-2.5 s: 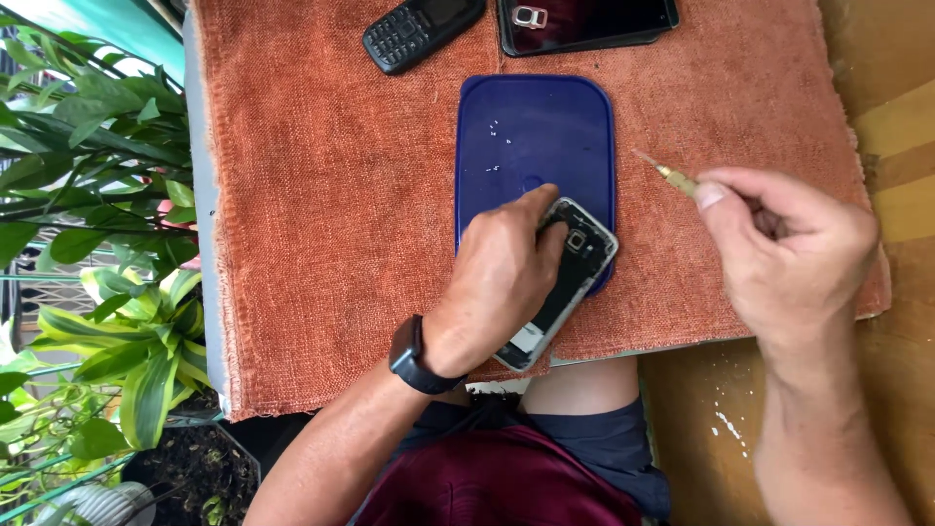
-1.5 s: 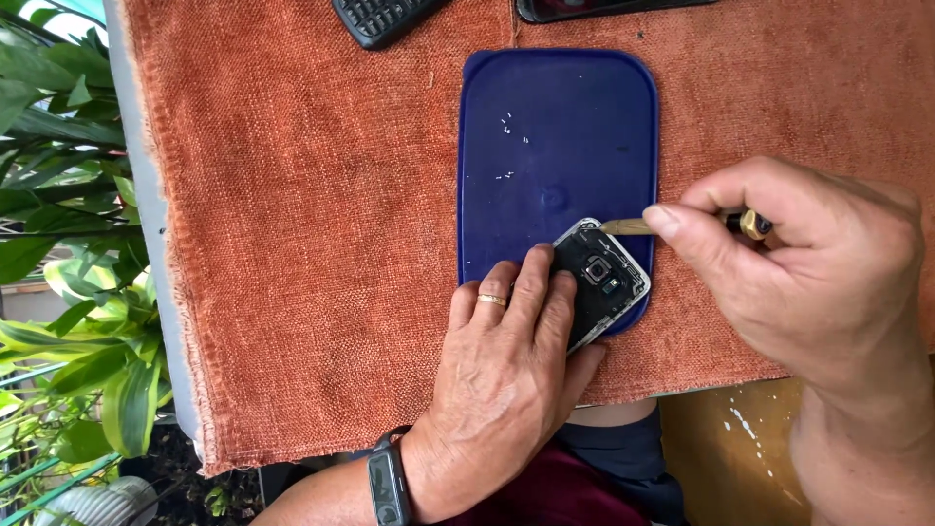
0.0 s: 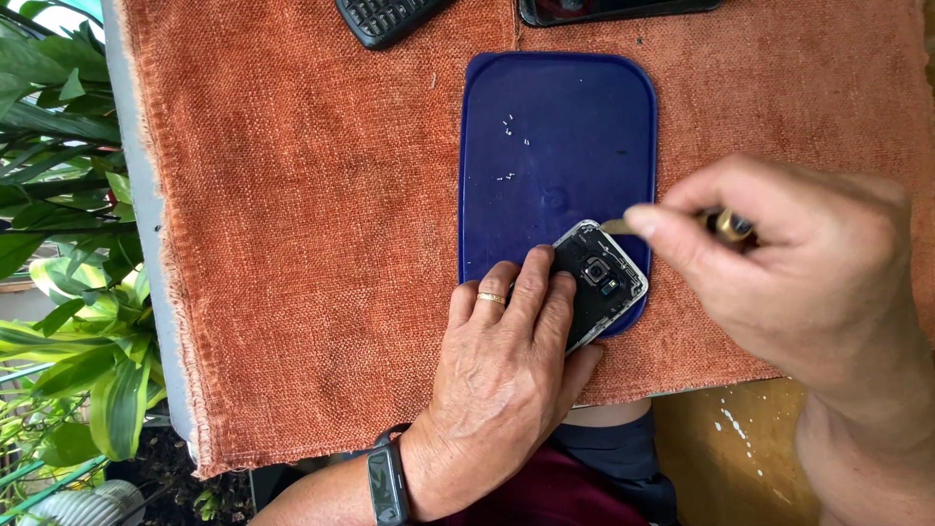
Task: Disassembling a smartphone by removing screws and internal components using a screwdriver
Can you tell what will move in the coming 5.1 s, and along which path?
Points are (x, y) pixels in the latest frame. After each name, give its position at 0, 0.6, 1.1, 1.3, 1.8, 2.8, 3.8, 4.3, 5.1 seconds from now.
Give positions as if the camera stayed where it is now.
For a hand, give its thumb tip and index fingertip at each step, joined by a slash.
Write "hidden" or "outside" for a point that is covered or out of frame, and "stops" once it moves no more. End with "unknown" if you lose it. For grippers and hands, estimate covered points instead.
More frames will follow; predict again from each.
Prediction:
gold precision screwdriver: (672, 225) (642, 214) (628, 196) (627, 193) (625, 194) (628, 195) (640, 200) (637, 201) (653, 201)
left hand: (601, 347)/(566, 274) (598, 350)/(566, 275) (596, 349)/(564, 275) (597, 350)/(564, 276) (596, 350)/(564, 276) (596, 350)/(563, 276) (596, 351)/(565, 277) (596, 350)/(583, 283) (596, 349)/(583, 288)
right hand: (628, 207)/(673, 227) (589, 195)/(623, 202) (610, 182)/(568, 159) (589, 168)/(564, 167) (578, 195)/(551, 160) (615, 193)/(562, 161) (598, 202)/(574, 167) (604, 203)/(565, 156) (636, 190)/(593, 166)

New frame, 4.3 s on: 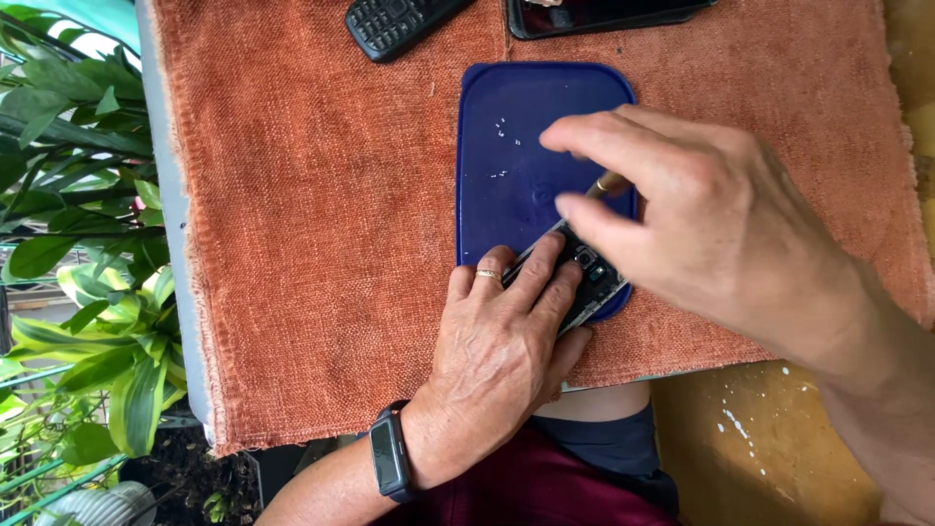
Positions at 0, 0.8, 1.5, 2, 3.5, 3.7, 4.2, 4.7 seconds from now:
gold precision screwdriver: (612, 178) (626, 178) (631, 179) (632, 179) (655, 134) (670, 131) (716, 153) (807, 181)
left hand: (588, 329)/(574, 266) (588, 328)/(574, 270) (590, 327)/(574, 271) (590, 329)/(574, 270) (561, 214)/(533, 184) (569, 166)/(536, 182) (575, 184)/(571, 123) (528, 135)/(514, 134)
right hand: (584, 182)/(547, 140) (612, 170)/(572, 148) (617, 169)/(577, 152) (616, 172)/(576, 154) (649, 118)/(648, 65) (656, 119)/(666, 66) (708, 131)/(738, 63) (786, 150)/(825, 81)

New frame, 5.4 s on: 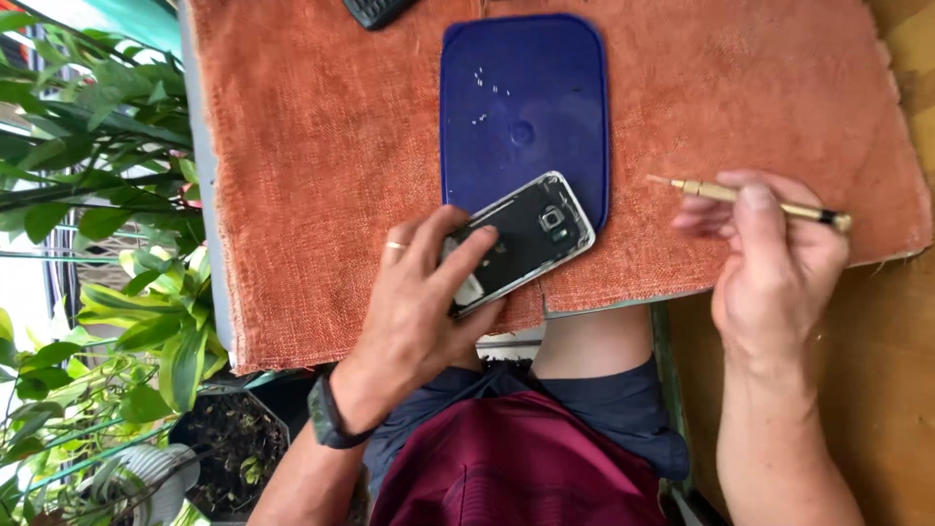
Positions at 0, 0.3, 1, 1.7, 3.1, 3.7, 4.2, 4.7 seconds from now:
gold precision screwdriver: (752, 200) (669, 242) (646, 267) (658, 253) (571, 101) (680, 135) (709, 189) (666, 317)
black cover plate with camera window: (520, 238) (516, 243) (518, 245) (518, 246) (517, 242) (523, 233) (522, 234) (376, 217)
small black plastic bracket: (570, 207) (567, 219) (570, 228) (570, 226) (570, 226) (572, 221) stops
left hand: (503, 296)/(492, 232) (489, 307)/(486, 228) (492, 294)/(485, 236) (492, 295)/(484, 234) (488, 283)/(485, 231) (527, 275)/(549, 197) (535, 271)/(544, 183) (404, 251)/(381, 209)
right hand: (744, 189)/(723, 179) (638, 233)/(639, 221) (613, 253)/(616, 242) (628, 237)/(627, 224) (537, 94)/(547, 133) (659, 113)/(650, 171) (737, 156)/(661, 199) (628, 305)/(641, 289)

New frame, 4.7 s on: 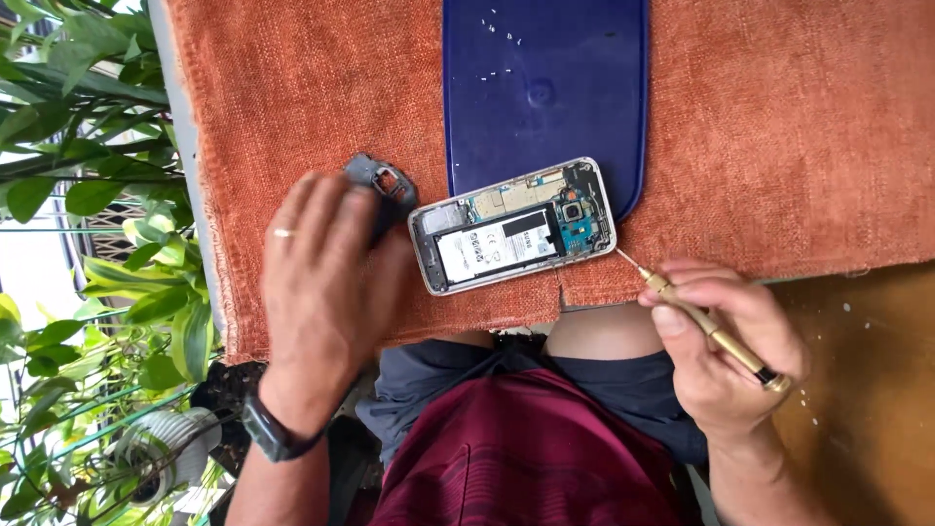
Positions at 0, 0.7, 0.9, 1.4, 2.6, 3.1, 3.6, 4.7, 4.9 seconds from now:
opened smartphone: (513, 226) (552, 227) (557, 222) stops
gold precision screwdriver: (707, 323) (655, 285) (644, 272) (640, 271) (649, 277) (662, 262) (616, 244) (580, 241) (593, 239)
small black plastic bracket: (595, 203) (577, 149) (581, 147) stops
left hand: (405, 243)/(377, 195) (586, 284)/(531, 208) (589, 284)/(535, 200) (587, 285)/(533, 198) (587, 282)/(534, 194) (589, 280)/(532, 196) (588, 272)/(528, 198) (581, 278)/(524, 197) (586, 280)/(526, 196)
right hand: (662, 306)/(679, 289) (627, 260)/(633, 231) (621, 244)/(623, 215) (621, 244)/(622, 220) (631, 246)/(635, 228) (647, 229)/(645, 213) (593, 217)/(599, 210) (564, 228)/(561, 208) (572, 219)/(575, 202)

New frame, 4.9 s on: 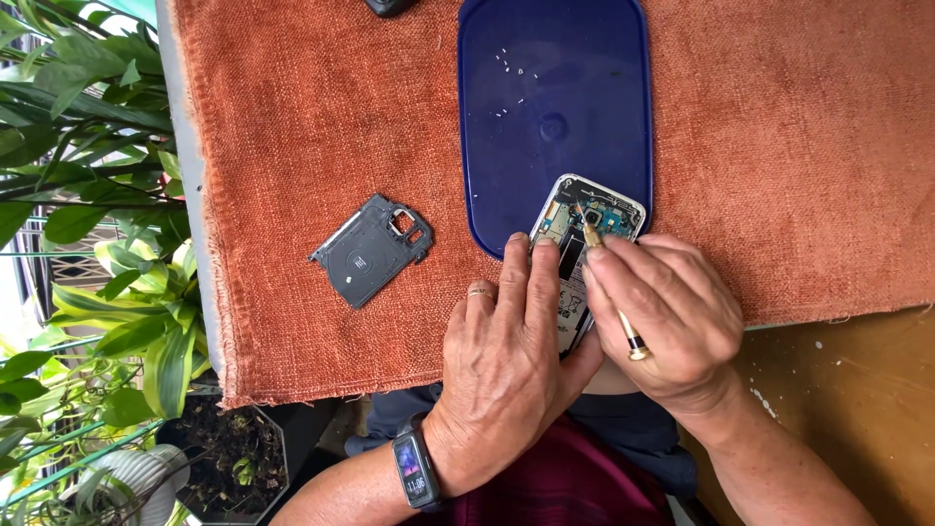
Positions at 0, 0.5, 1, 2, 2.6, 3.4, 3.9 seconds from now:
opened smartphone: (576, 266) (576, 265) (576, 265) (573, 269) (544, 283) (544, 283) (552, 273)
gold precision screwdriver: (611, 289) (619, 284) (619, 285) (744, 263) (652, 159) (805, 258) (687, 283)
black cover plate with camera window: (371, 250) (371, 250) (371, 250) (371, 250) (371, 250) (475, 259) (556, 259)
small black plastic bracket: (600, 197) (601, 197) (601, 196) (604, 174) (601, 177) (598, 170) (598, 170)
left hand: (597, 324)/(543, 244) (597, 323)/(544, 244) (595, 324)/(544, 244) (587, 331)/(544, 242) (529, 314)/(463, 252) (496, 293)/(432, 220) (590, 291)/(527, 243)
right hand: (590, 269)/(594, 255) (597, 257)/(598, 252) (598, 261)/(600, 252) (707, 229)/(712, 212) (613, 192)/(617, 158) (869, 280)/(797, 193) (634, 264)/(643, 234)

